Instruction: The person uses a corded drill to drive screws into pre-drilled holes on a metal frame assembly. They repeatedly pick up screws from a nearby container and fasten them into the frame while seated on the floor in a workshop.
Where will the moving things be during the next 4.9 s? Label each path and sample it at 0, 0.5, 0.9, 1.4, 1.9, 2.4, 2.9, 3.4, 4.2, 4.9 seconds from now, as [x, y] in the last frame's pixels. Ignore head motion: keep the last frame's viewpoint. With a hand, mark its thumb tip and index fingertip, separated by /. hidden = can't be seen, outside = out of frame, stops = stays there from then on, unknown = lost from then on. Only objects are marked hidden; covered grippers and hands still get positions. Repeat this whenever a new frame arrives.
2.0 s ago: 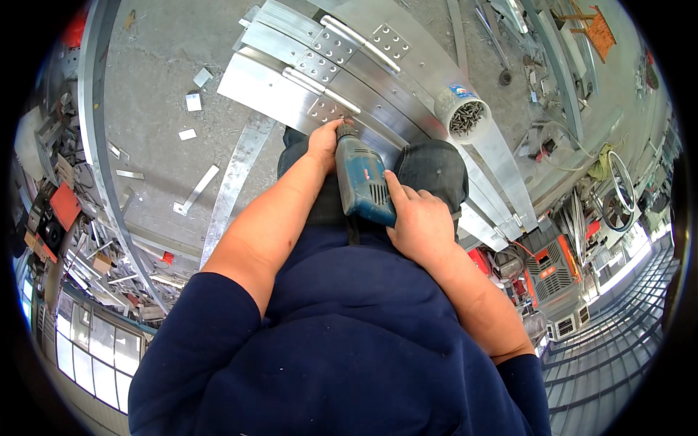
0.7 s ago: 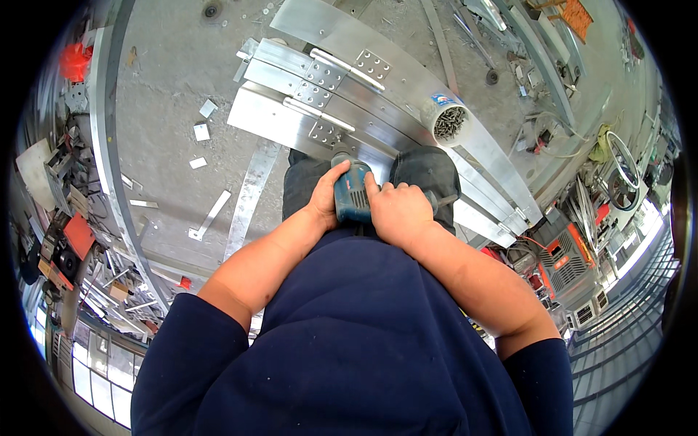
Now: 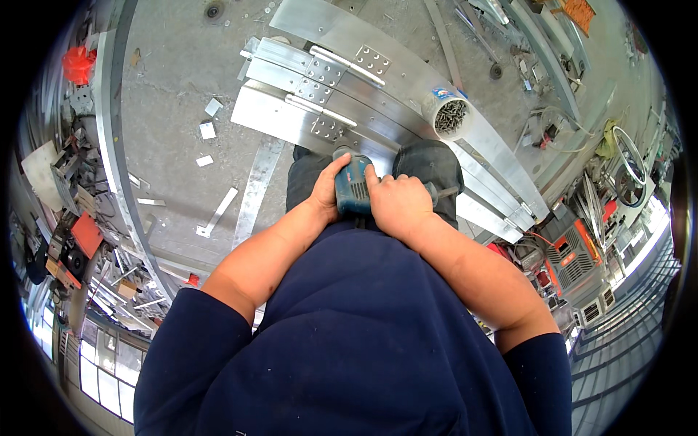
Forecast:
blue and gray corded drill: [353, 184] [353, 183] [353, 182] [354, 183] [354, 181] [354, 181] [355, 181] [359, 178] [376, 186] [422, 262]
right hand: [383, 198]/[375, 167] [381, 193]/[375, 167] [381, 193]/[376, 168] [383, 192]/[376, 166] [383, 190]/[377, 165] [382, 189]/[378, 167] [383, 188]/[379, 168] [384, 184]/[373, 155] [405, 227]/[408, 184] [430, 330]/[435, 295]

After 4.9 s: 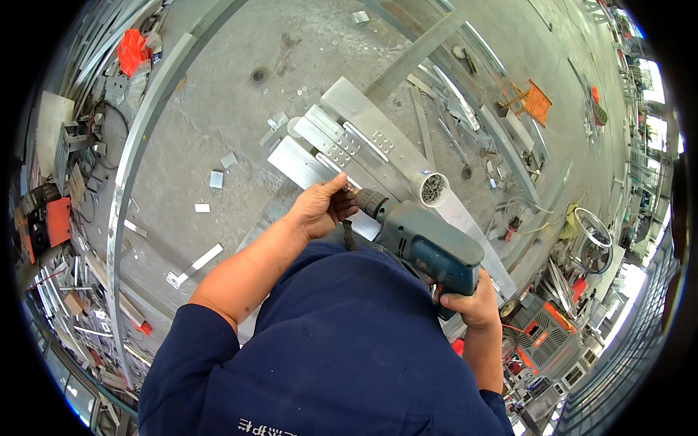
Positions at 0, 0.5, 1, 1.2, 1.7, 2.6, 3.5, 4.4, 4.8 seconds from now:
blue and gray corded drill: [430, 241] [426, 237] [429, 239] [430, 243] [426, 240] [422, 234] [363, 223] [435, 228] [441, 241]
left hand: [341, 172]/[347, 186] [337, 173]/[344, 187] [343, 180]/[347, 190] [339, 181]/[339, 190] [330, 175]/[341, 179] [340, 176]/[346, 189] [335, 198]/[341, 202] [360, 172]/[349, 181] [363, 146]/[356, 151]
right hand: [442, 301]/[440, 273] [440, 296]/[436, 266] [443, 300]/[441, 266] [441, 305]/[440, 270] [441, 302]/[439, 269] [441, 288]/[438, 261] [389, 251]/[385, 219] [439, 278]/[436, 255] [436, 289]/[429, 266]

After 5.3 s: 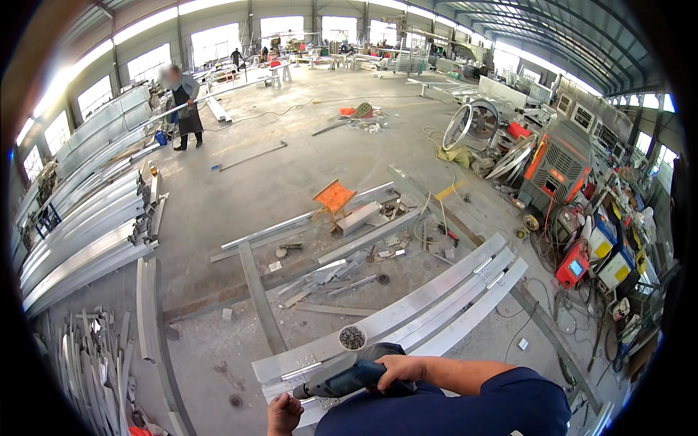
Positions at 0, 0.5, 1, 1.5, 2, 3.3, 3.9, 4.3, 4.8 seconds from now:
blue and gray corded drill: [347, 376] [344, 379] [341, 378] [344, 383] [349, 378] [352, 378] [330, 386] [338, 393] [353, 363]
small metal screw: hidden hidden hidden hidden [305, 400] [307, 399] [296, 399] [288, 398] [279, 397]
left hand: [283, 393]/[286, 406] [287, 402]/[289, 398] [285, 402]/[286, 403] [298, 406]/[301, 403] [293, 395]/[299, 392] [297, 400]/[305, 401] [316, 402]/[320, 397] [335, 402]/[339, 399] [273, 398]/[277, 395]
right hand: [380, 388]/[366, 386] [378, 390]/[365, 388] [374, 389]/[361, 386] [378, 390]/[366, 387] [388, 386]/[376, 383] [390, 387]/[374, 382] [357, 387]/[340, 376] [360, 388]/[343, 379] [378, 366]/[365, 354]

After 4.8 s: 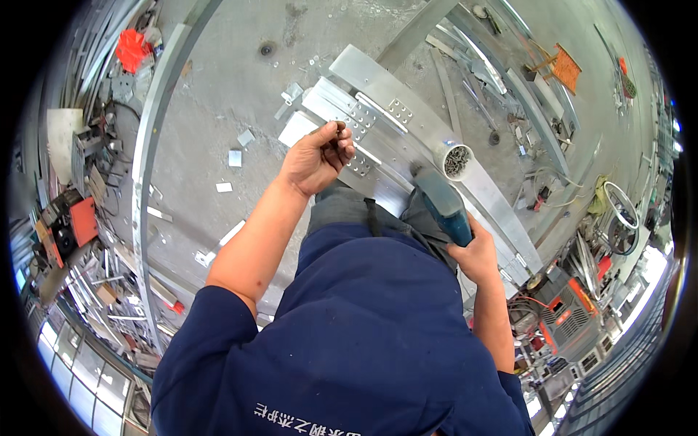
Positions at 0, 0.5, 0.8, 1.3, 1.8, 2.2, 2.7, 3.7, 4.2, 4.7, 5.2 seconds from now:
blue and gray corded drill: [442, 202] [445, 226] [446, 222] [445, 221] [445, 221] [444, 220] [445, 221] [478, 268] [475, 267] [472, 270] [395, 210]
small metal screw: [339, 132] [374, 210] [370, 302] [354, 287] [335, 269] [323, 255] [337, 242] [374, 192] [375, 201] [372, 200] [367, 185]
left hand: [331, 124]/[340, 126] [350, 211]/[384, 205] [352, 286]/[374, 302] outside [304, 246]/[343, 277] [292, 228]/[330, 259] [305, 210]/[340, 253] [364, 185]/[369, 191] [364, 193]/[368, 197] [368, 191]/[365, 198] [352, 163]/[357, 167]
right hand: [452, 247]/[458, 214] [448, 263]/[455, 239] [446, 258]/[450, 242] [445, 257]/[450, 239] [446, 257]/[451, 237] [445, 256]/[450, 237] [445, 256]/[450, 238] [481, 330]/[485, 277] [477, 332]/[482, 278] [477, 328]/[482, 282] [424, 254]/[421, 211]

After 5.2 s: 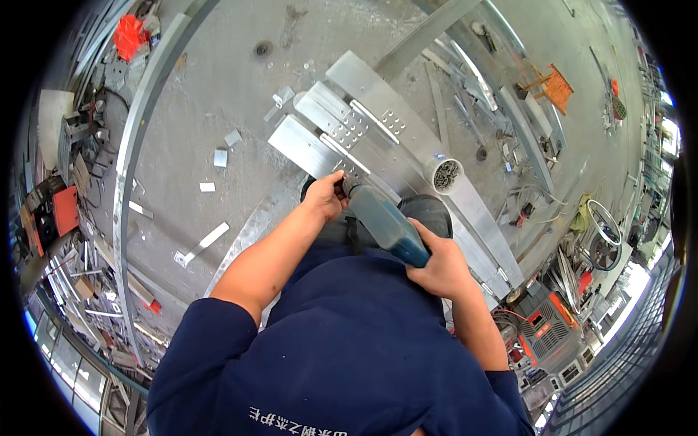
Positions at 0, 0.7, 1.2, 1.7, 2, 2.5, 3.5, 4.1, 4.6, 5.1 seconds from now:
blue and gray corded drill: [385, 222] [363, 218] [361, 216] [360, 216] [359, 214] [354, 218] stops
left hand: [341, 172]/[346, 176] [346, 186]/[351, 187] [344, 184]/[351, 187] [343, 183]/[351, 186] [349, 180]/[364, 196] [352, 192]/[362, 203] [350, 190]/[363, 200] stops
right hand: [414, 267]/[412, 224] [389, 251]/[383, 212] [387, 250]/[381, 210] [385, 249]/[381, 208] [382, 238]/[379, 203] [379, 233]/[374, 207] [376, 228]/[372, 205] stops

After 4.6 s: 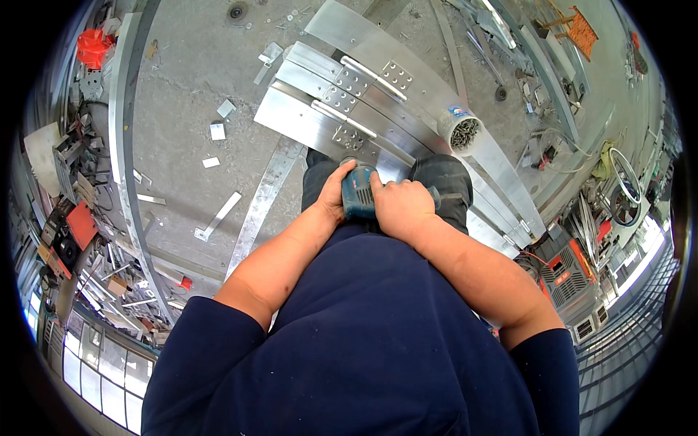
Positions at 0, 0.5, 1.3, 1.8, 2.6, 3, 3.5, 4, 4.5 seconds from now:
blue and gray corded drill: [359, 192] [358, 191] [359, 192] [359, 191] [364, 186] [366, 188] [464, 201] [451, 220] [454, 214]
left hand: [353, 158]/[368, 169] [354, 158]/[369, 169] [353, 158]/[369, 169] [353, 158]/[369, 169] [356, 156]/[372, 166] [359, 155]/[373, 168] [389, 143]/[380, 140] [447, 133]/[453, 126] [443, 129]/[444, 124]
right hand: [387, 204]/[379, 173] [387, 204]/[379, 173] [385, 200]/[381, 175] [385, 201]/[380, 175] [392, 197]/[381, 166] [397, 210]/[387, 174] [468, 245]/[462, 227] [450, 252]/[446, 241] [448, 243]/[445, 233]

